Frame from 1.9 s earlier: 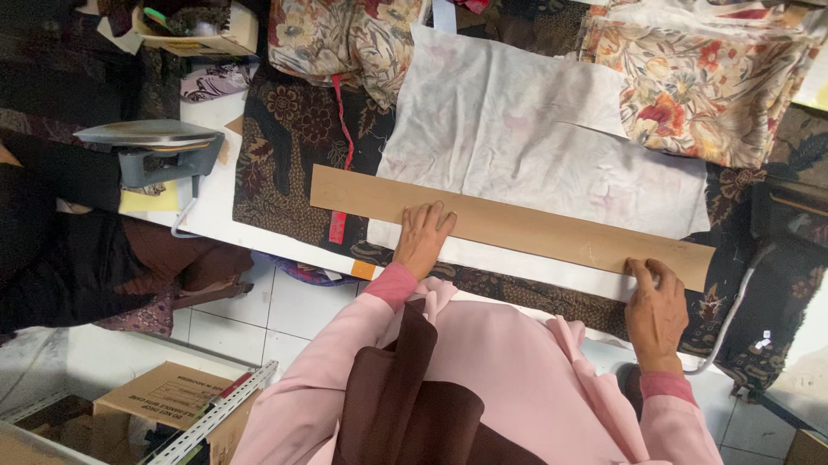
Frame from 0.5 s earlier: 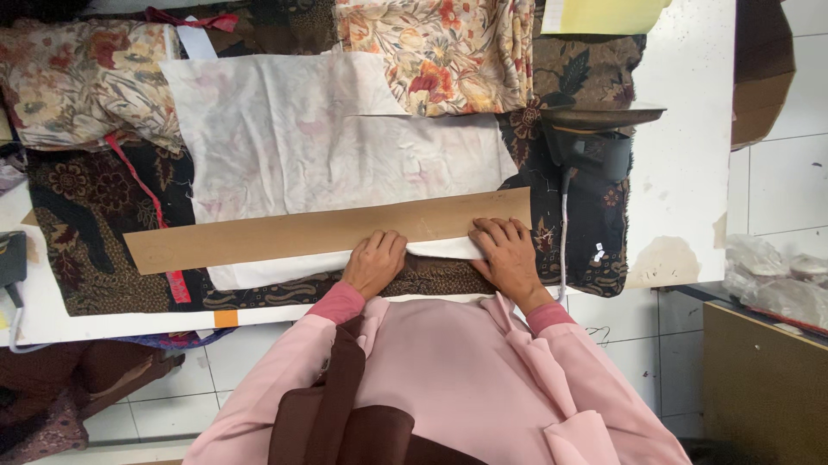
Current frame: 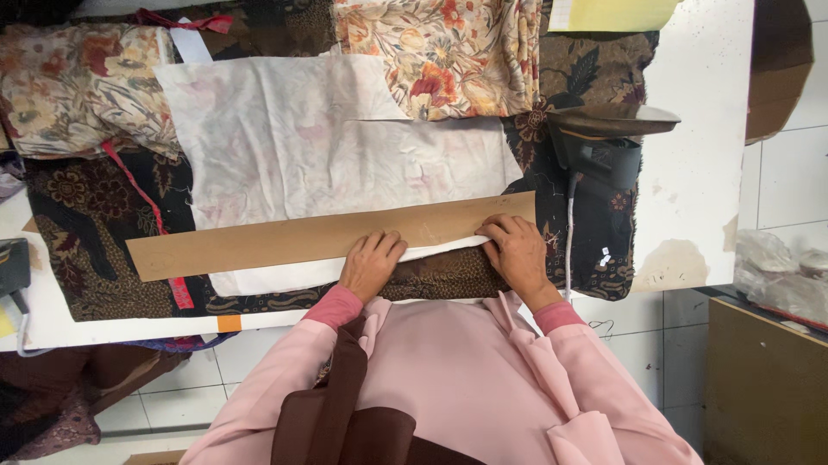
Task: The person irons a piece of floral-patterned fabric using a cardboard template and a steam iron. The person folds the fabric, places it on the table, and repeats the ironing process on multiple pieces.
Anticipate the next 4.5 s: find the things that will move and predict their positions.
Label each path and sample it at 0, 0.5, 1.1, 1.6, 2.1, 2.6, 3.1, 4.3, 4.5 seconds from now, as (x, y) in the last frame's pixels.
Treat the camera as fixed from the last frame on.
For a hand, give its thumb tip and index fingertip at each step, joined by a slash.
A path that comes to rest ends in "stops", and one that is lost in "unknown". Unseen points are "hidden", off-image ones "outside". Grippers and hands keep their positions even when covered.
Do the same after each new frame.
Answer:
dark gray steam iron: (605, 145) (605, 145) (605, 145) (600, 150) (499, 244) (464, 242) (454, 236) (396, 243) (397, 240)
left hand: (394, 256)/(402, 242) (388, 240)/(393, 235) (406, 247)/(428, 239) (406, 245)/(427, 239) (404, 246)/(426, 240) (406, 239)/(434, 222) (339, 272)/(328, 249) (328, 264)/(320, 245) (294, 266)/(280, 256)
right hand: (483, 241)/(481, 233) (481, 233)/(488, 227) (483, 229)/(495, 223) (569, 174)/(598, 166) (493, 268)/(508, 252) (454, 268)/(469, 255) (452, 262)/(464, 250) (390, 263)/(404, 250) (392, 262)/(406, 249)

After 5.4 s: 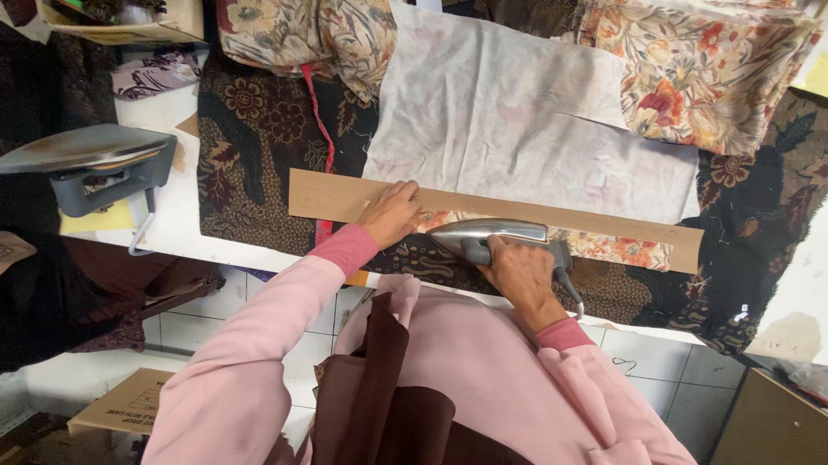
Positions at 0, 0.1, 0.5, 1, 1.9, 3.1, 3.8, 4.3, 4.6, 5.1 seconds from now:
long brown cardboard template strip: (492, 213) (494, 210) (494, 206) (493, 204) (495, 214) (476, 225) (299, 67) (322, 74) stops
dark gray steam iron: (497, 240) (499, 237) (501, 233) (461, 235) (416, 224) (778, 247) (790, 228) stops
floral fabric piece with white back: (520, 136) (523, 134) (522, 130) (519, 129) (524, 143) (527, 172) (529, 167) (545, 155) (499, 150) (455, 151)
left hand: (412, 227)/(415, 216) (399, 233)/(398, 212) (372, 219)/(369, 204) (368, 212)/(364, 200) (354, 175)/(368, 172) (379, 207)/(380, 201) (209, 179)/(206, 170) (368, 218)/(364, 201) (379, 214)/(386, 207) (392, 226)/(384, 201)
right hand: (479, 263)/(495, 253) (480, 260)/(497, 251) (474, 251)/(495, 244) (424, 253)/(441, 243) (385, 232)/(397, 223) (808, 268)/(816, 266) (623, 272)/(635, 280) (650, 251)/(651, 250) (525, 210)/(532, 208) (443, 250)/(444, 226)

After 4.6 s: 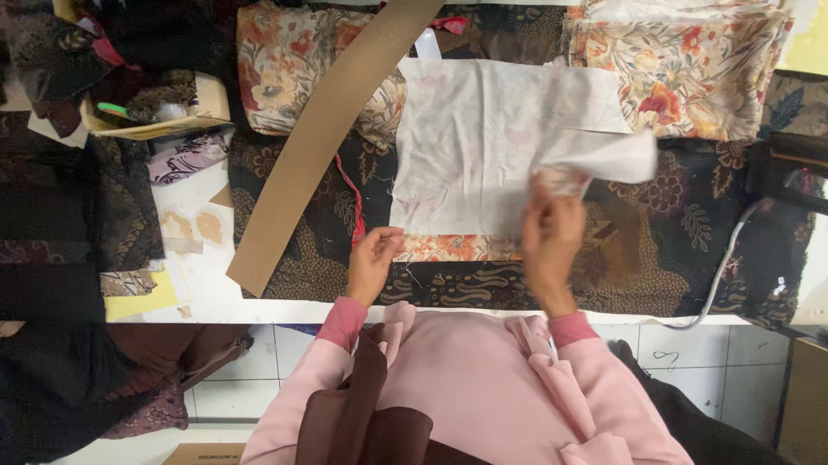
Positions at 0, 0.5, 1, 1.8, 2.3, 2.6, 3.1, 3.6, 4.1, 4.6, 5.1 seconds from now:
floral fabric piece with white back: (498, 161) (458, 170) (450, 166) (453, 168) (496, 170) (564, 228) (633, 221) (549, 257) (521, 238) (529, 236) (666, 111)
left hand: (396, 239)/(401, 231) (409, 248)/(399, 226) (407, 256)/(405, 237) (425, 268)/(435, 255) (480, 261)/(497, 249) (543, 274)/(560, 257) (603, 282)/(622, 275) (515, 344)/(525, 334) (498, 220)/(492, 193) (518, 227)/(500, 208) (660, 101)/(645, 67)
right hand: (532, 212)/(539, 209) (462, 262)/(459, 239) (508, 271)/(502, 250) (506, 278)/(511, 257) (598, 267)/(602, 250) (730, 310)/(759, 303) outside (668, 356)/(664, 350) (634, 232)/(653, 215) (621, 238)/(634, 235) (824, 112)/outside

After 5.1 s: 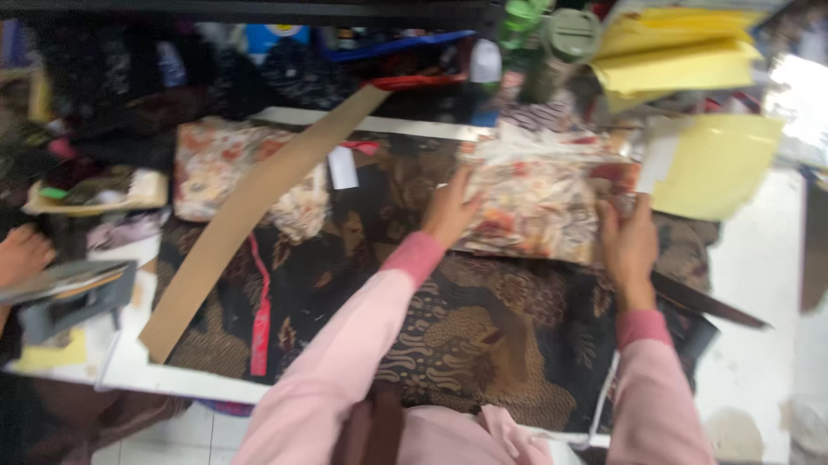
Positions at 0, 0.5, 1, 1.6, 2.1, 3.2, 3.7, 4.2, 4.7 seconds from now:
floral fabric piece with white back: (537, 207) (550, 194) (576, 209) stops
bundle of floral fabric pieces: (239, 174) (239, 174) (259, 174) (238, 163) (95, 121) (397, 325) (415, 333) (426, 333) (430, 336)
left hand: (485, 194)/(476, 170) (271, 208)/(239, 189) (234, 189)/(188, 185) (201, 156)/(156, 138) (66, 166)/outside (360, 351)/(361, 333) (462, 415)/(474, 384) (484, 377)/(456, 338) (493, 378)/(462, 356)
right hand: (602, 207)/(631, 200) (531, 242)/(568, 209) (431, 307)/(452, 275) (391, 305)/(402, 273) (332, 243)/(324, 240) (479, 332)/(494, 311) (503, 345)/(481, 308) (478, 311)/(458, 290) (440, 337)/(443, 334)

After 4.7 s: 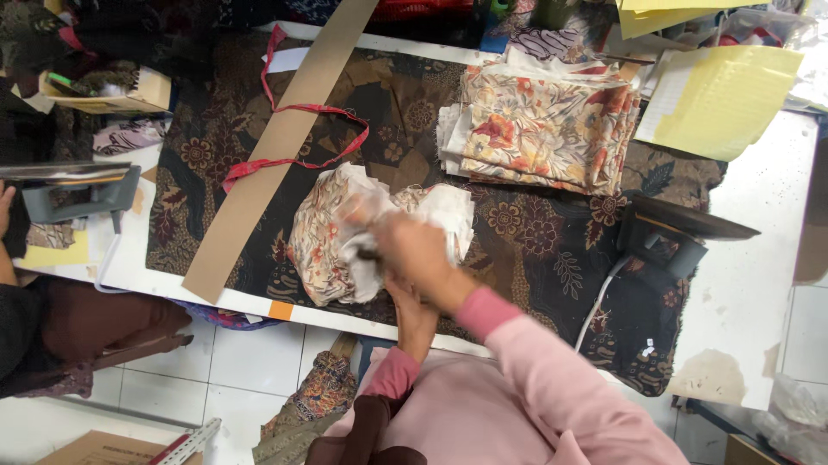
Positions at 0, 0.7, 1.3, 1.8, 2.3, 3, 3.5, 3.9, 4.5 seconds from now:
bundle of floral fabric pieces: (375, 235) (379, 265) (342, 231) outside (240, 34) (222, 33) stops
floral fabric piece with white back and curved cutout: hidden hidden hidden hidden hidden (184, 8) outside outside outside
left hand: (437, 292)/(410, 267) (355, 348)/(339, 323) (192, 270)/(196, 245) outside (78, 48)/(100, 56) (292, 132)/(295, 116) (259, 90)/(254, 90) (236, 78)/(238, 76) (266, 105)/(274, 101)
right hand: (383, 235)/(388, 235) (464, 238)/(435, 265) (470, 198)/(457, 191) outside (296, 139)/(300, 135) (363, 127)/(374, 94) (250, 214)/(224, 197) (238, 191)/(236, 176) (310, 112)/(319, 102)

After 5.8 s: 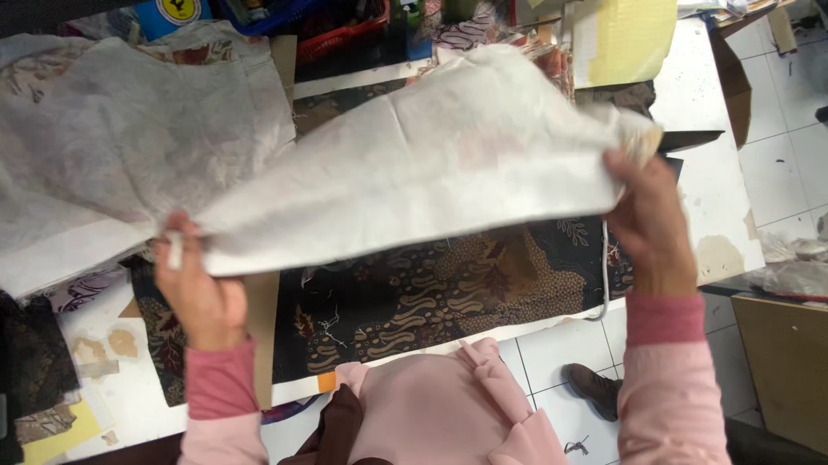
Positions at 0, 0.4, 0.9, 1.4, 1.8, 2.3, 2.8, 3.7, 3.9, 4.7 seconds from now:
long brown cardboard template strip: (261, 304) (261, 304) (261, 304) (263, 297) (242, 335) (194, 448) (404, 439) (377, 292) (382, 279) (397, 261)
floral fabric piece with white back and curved cutout: (433, 168) (428, 191) (421, 205) stops
left hand: (190, 229)/(186, 218) (296, 288)/(291, 283) (330, 320)/(300, 308) (282, 320)/(238, 316) (230, 359)/(222, 359) outside (131, 458)/(140, 438) (280, 301)/(282, 291) (285, 299)/(283, 287) (305, 312)/(310, 307)
right hand: (611, 161)/(605, 133) (546, 239)/(544, 238) (541, 249)/(573, 223) (519, 242)/(539, 209) (450, 265)/(447, 235) (383, 287)/(383, 266) (346, 342)/(327, 370) (558, 230)/(551, 214) (543, 220)/(547, 198) (568, 227)/(565, 218)

